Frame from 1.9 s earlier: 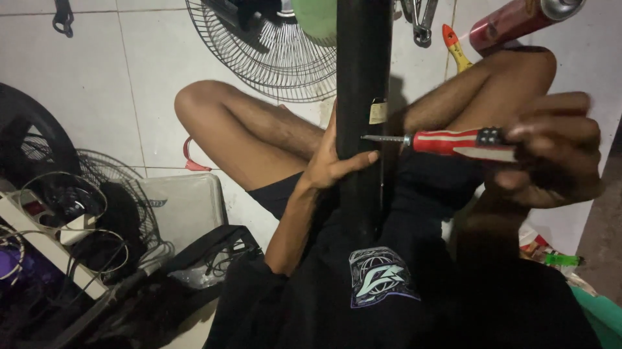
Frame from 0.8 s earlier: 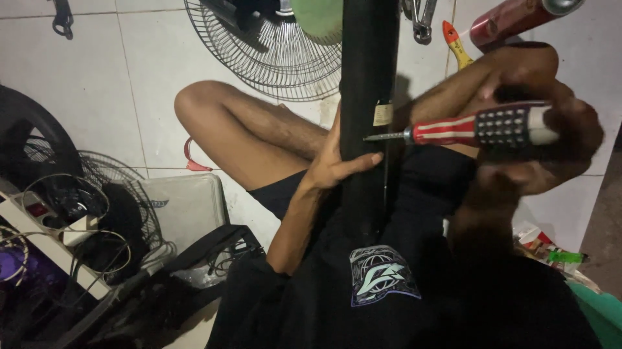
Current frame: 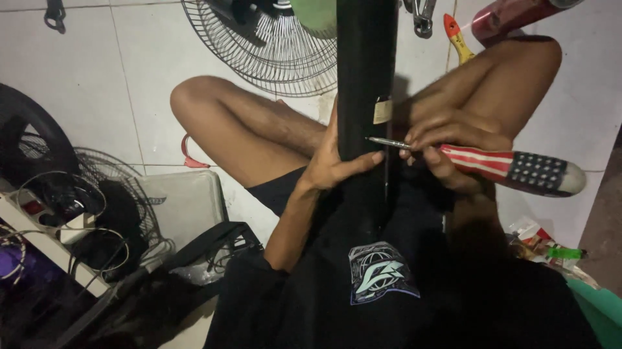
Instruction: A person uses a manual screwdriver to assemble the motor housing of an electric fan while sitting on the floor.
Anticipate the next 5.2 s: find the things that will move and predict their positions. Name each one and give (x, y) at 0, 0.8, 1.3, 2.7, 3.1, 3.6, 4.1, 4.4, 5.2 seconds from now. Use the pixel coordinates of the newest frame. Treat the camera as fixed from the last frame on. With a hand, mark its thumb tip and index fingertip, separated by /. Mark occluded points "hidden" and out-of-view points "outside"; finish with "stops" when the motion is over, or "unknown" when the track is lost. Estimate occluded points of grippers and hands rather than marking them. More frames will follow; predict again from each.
flag-patterned screwdriver: (478, 162) (482, 158) (475, 161) (481, 155) (482, 156) (472, 158) (477, 123) (455, 134) (450, 107)
left hand: (382, 162)/(343, 83) (379, 164)/(354, 87) (382, 162)/(344, 83) (380, 162)/(360, 90) (380, 163)/(359, 90) (377, 166)/(349, 92) (379, 159)/(374, 94) (376, 157)/(368, 94) (373, 154)/(362, 87)
right hand: (417, 150)/(411, 148) (421, 147)/(416, 146) (411, 155)/(411, 145) (417, 144)/(422, 142) (421, 145)/(423, 143) (405, 148)/(409, 146) (542, 148)/(469, 98) (451, 148)/(510, 165) (499, 104)/(509, 61)

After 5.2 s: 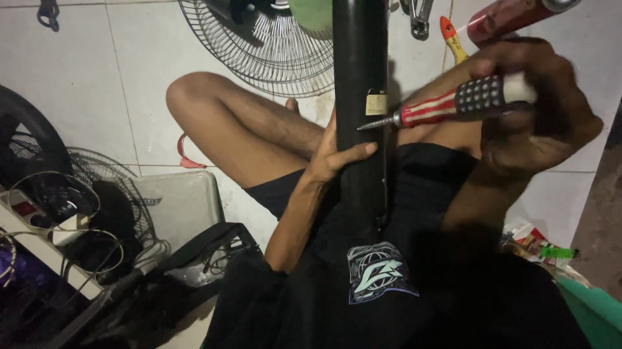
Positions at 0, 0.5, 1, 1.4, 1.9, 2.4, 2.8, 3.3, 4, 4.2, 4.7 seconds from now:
flag-patterned screwdriver: (447, 106) (450, 114) (446, 117) (446, 117) (453, 128) (462, 120) (475, 134) (471, 139) (470, 142) (470, 139) (467, 132)
left hand: (370, 154)/(359, 87) (375, 153)/(363, 87) (375, 154)/(361, 85) (376, 152)/(361, 85) (374, 153)/(361, 85) (375, 156)/(363, 88) (371, 155)/(343, 80) (373, 154)/(349, 79) (373, 154)/(353, 83) (373, 152)/(352, 82) (374, 155)/(348, 81)
right hand: (496, 104)/(506, 61) (498, 152)/(534, 92) (519, 133)/(507, 61) (499, 115)/(495, 71) (492, 164)/(536, 122) (529, 141)/(562, 95) (422, 152)/(425, 123) (416, 150)/(416, 129) (417, 149)/(418, 128) (418, 147)/(420, 127) (408, 147)/(420, 122)

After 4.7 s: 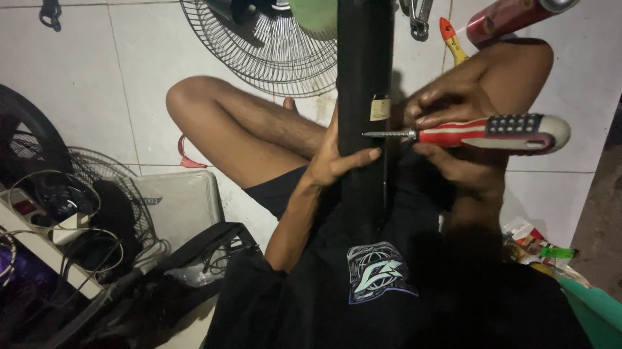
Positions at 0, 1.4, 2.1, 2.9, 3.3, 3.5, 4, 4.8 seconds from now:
flag-patterned screwdriver: (466, 134) (453, 135) (453, 140) (455, 131) (450, 132) (448, 136) (447, 130) (451, 129)
left hand: (374, 156)/(348, 83) (369, 160)/(360, 93) (368, 158)/(360, 93) (367, 160)/(359, 95) (362, 157)/(355, 95) (364, 158)/(355, 94) (363, 156)/(352, 90) (364, 157)/(352, 89)
right hand: (407, 149)/(420, 124) (504, 177)/(510, 174) (520, 185)/(541, 127) (524, 162)/(537, 98) (560, 106)/(515, 103) (515, 165)/(516, 111) (514, 146)/(546, 94) (505, 163)/(535, 87)

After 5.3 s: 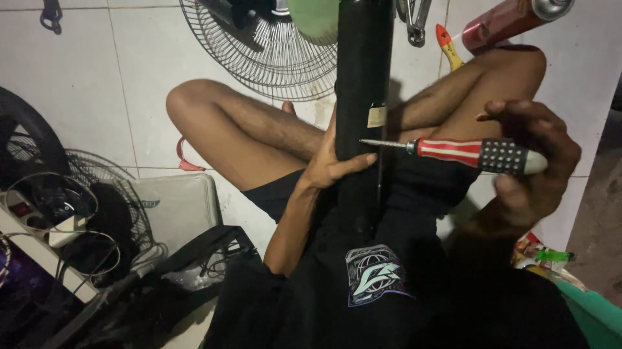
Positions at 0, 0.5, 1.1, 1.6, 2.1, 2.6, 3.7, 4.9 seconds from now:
flag-patterned screwdriver: (457, 151) (455, 151) (465, 164) (455, 162) (460, 171) (460, 169) (468, 168) (459, 173)
black fan stand housing: (362, 115) (363, 116) (374, 119) (367, 117) (370, 119) (370, 120) (369, 121) (371, 127)
left hand: (369, 161)/(352, 92) (369, 164)/(356, 91) (376, 168)/(359, 93) (370, 165)/(363, 100) (373, 167)/(361, 98) (374, 168)/(362, 100) (370, 169)/(359, 101) (369, 175)/(360, 104)
right hand: (498, 180)/(537, 128) (513, 178)/(558, 125) (503, 197)/(523, 167) (417, 170)/(426, 131) (391, 155)/(391, 155) (391, 153)/(392, 153) (398, 157)/(396, 155) (391, 164)/(389, 163)

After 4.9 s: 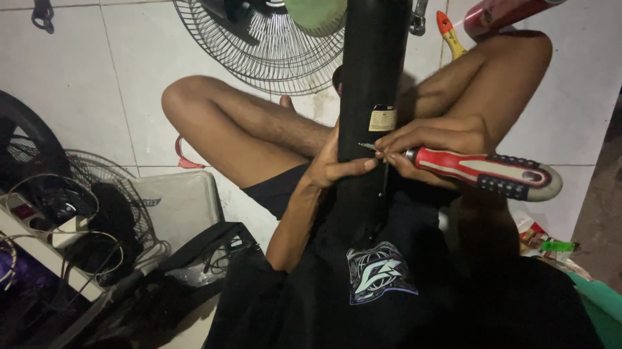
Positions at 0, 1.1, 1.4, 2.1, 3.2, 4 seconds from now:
flag-patterned screwdriver: (461, 167) (456, 167) (462, 165) (490, 127) (444, 66) (460, 85)
black fan stand housing: (369, 118) (368, 117) (372, 114) (326, 114) stops
left hand: (369, 169)/(358, 95) (369, 164)/(360, 97) (373, 163)/(369, 102) (391, 162)/(369, 106) (376, 158)/(377, 143) (384, 154)/(358, 100)
right hand: (390, 158)/(388, 157) (388, 155)/(386, 153) (396, 153)/(389, 145) (405, 141)/(403, 134) (377, 116)/(397, 112) (386, 117)/(400, 110)

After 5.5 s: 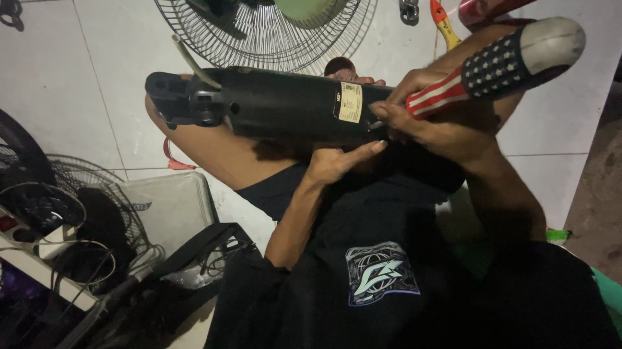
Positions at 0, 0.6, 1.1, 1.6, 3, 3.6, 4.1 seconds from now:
flag-patterned screwdriver: (461, 82) (455, 86) (463, 66) (442, 87) (441, 67) (463, 73) (458, 64)
black fan stand housing: (313, 110) (313, 107) (317, 105) (316, 107) (322, 106) stops
left hand: (376, 148)/(370, 149) (375, 147)/(369, 150) (376, 145)/(372, 140) (374, 147)/(370, 142) (379, 147)/(371, 143) (377, 145)/(370, 144) (377, 149)/(369, 132)
right hand: (394, 114)/(380, 102) (376, 120)/(386, 116) (382, 97)/(398, 108) (374, 118)/(390, 117) (409, 91)/(570, 24) (491, 108)/(562, 30) (524, 65)/outside

